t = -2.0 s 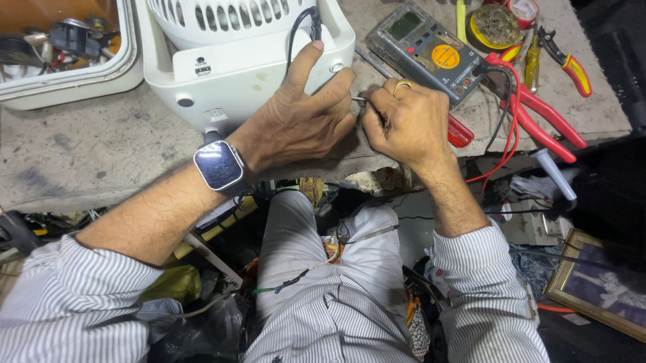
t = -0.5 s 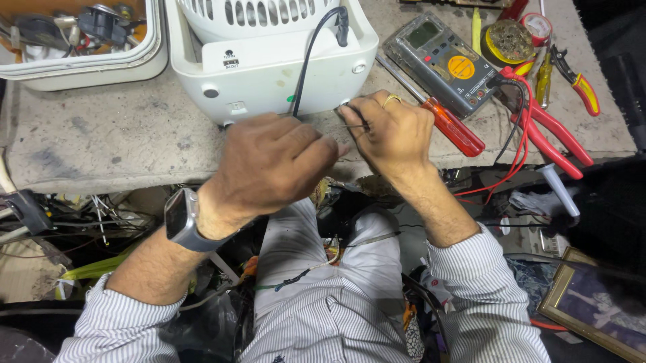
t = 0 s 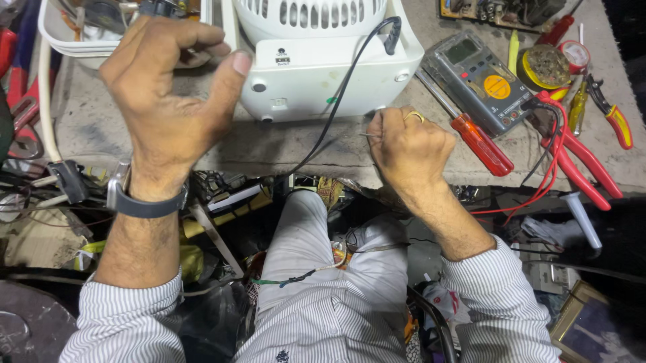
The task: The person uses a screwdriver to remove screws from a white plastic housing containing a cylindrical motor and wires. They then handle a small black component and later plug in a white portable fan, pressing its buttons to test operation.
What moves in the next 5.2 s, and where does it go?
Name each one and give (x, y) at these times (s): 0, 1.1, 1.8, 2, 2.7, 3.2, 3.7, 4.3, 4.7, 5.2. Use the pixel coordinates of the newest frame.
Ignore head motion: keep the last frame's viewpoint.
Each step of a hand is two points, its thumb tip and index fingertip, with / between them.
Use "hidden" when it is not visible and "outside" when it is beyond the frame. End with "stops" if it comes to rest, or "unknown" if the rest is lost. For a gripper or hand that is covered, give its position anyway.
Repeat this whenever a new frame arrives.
white portable fan: (321, 48) (352, 44) (347, 42) (346, 40) (347, 37) (345, 35) (348, 39) (355, 47) (339, 52) (332, 54)
small pink screwdriver: (378, 135) (389, 127) hidden hidden hidden hidden (360, 163) (353, 166) (348, 167) hidden
left hand: (248, 64)/(222, 39) (357, 105)/(332, 34) (350, 106)/(347, 45) (351, 106)/(346, 46) (336, 107)/(339, 36) (340, 112)/(342, 35) (348, 132)/(355, 103) (327, 110)/(322, 99) (289, 119)/(277, 112) (277, 102)/(264, 102)
right hand: (377, 117)/(390, 124) (392, 132)/(395, 123) (365, 122)/(359, 93) (375, 126)/(361, 93) (349, 101)/(369, 105) (331, 145)/(350, 149) (364, 154)/(365, 150) (343, 182)/(350, 171) (354, 171)/(356, 170) (334, 183)/(347, 187)

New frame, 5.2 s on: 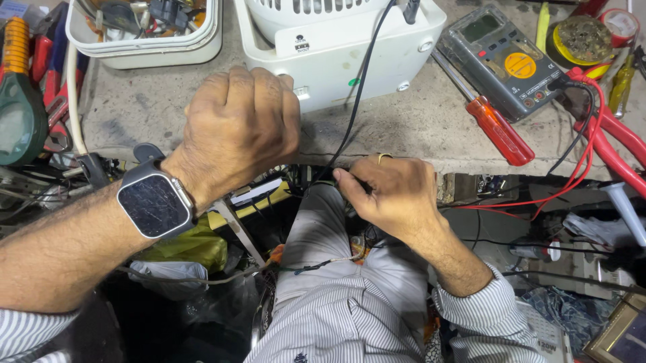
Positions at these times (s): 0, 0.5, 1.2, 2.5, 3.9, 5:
white portable fan: (328, 38) (320, 25) (317, 14) (318, 15) (356, 45) (357, 51)
left hand: (276, 92)/(262, 91) (286, 83)/(266, 93) (268, 83)/(256, 78) (270, 77)/(248, 69) (346, 124)/(315, 89) (354, 116)/(313, 91)
right hand: (341, 174)/(355, 178) (330, 69)/(324, 26) (289, 80)/(312, 21) (302, 89)/(316, 26) (364, 159)/(356, 140) (367, 140)/(359, 128)

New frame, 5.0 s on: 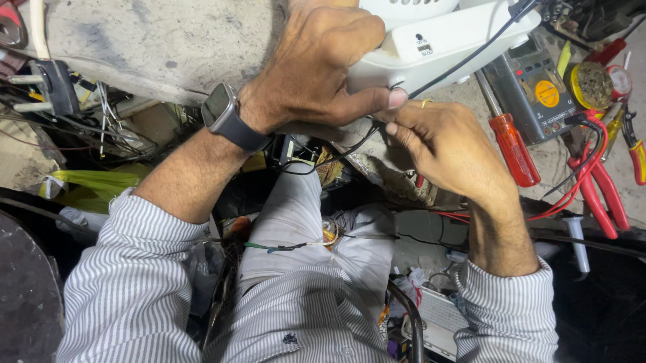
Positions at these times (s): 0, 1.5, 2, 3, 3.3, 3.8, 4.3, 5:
small pink screwdriver: hidden (369, 148) (407, 142) (487, 127) stops
long dark red screwdriver: (618, 44) (618, 44) (618, 44) (617, 47) (621, 44) (628, 39) outside (503, 210)
left hand: (395, 102)/(354, 62) (397, 106)/(357, 63) (370, 189)/(377, 173) (190, 161)/(185, 155) (205, 161)/(198, 157) (201, 168)/(193, 158) (286, 146)/(277, 137) (365, 167)/(366, 136)
right hand: (391, 130)/(384, 115) (368, 150)/(390, 144) (379, 194)/(382, 182) (591, 61)/(600, 50) (598, 57)/(612, 49) (580, 51)/(609, 52) outside (497, 249)/(508, 222)

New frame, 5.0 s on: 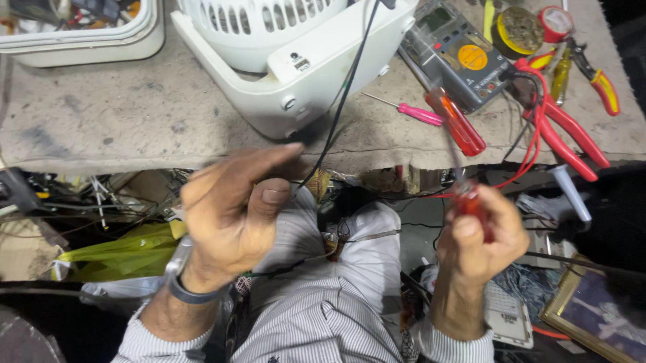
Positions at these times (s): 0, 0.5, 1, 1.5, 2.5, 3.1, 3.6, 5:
white portable fan: (291, 48) (291, 48) (291, 48) (291, 48) (291, 48) outside outside (292, 6)
long dark red screwdriver: (461, 182) (330, 260) (348, 227) (340, 269) (393, 221) (382, 212) (370, 176) (418, 171)
left hand: (281, 185)/(280, 155) (40, 210)/(70, 220) (299, 238)/(298, 236) (310, 280)/(322, 269) (301, 143)/(251, 88) (285, 27)/outside (268, 30)/outside (321, 92)/(299, 23)
right hand: (464, 222)/(473, 191) (335, 278)/(329, 251) (364, 243)/(356, 220) (351, 278)/(338, 263) (405, 258)/(424, 228) (435, 232)/(410, 232) (393, 238)/(434, 227) (443, 189)/(422, 180)

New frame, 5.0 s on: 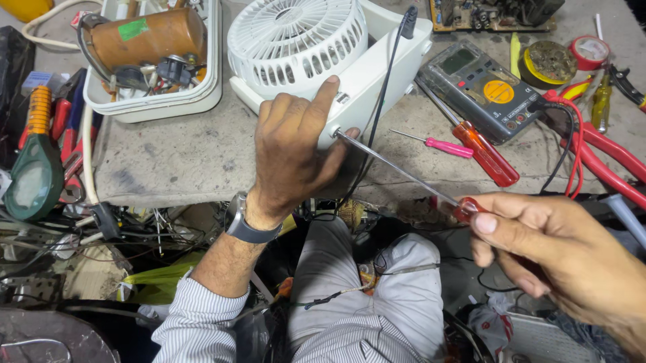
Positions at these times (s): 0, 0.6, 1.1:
white portable fan: (325, 66) (314, 74) (306, 80)
long dark red screwdriver: (452, 204) (643, 126) (593, 113)
left hand: (353, 133)/(331, 77) (347, 135)/(327, 88) (323, 147)/(308, 97)
right hand: (480, 222)/(458, 212) (633, 166)/outside outside

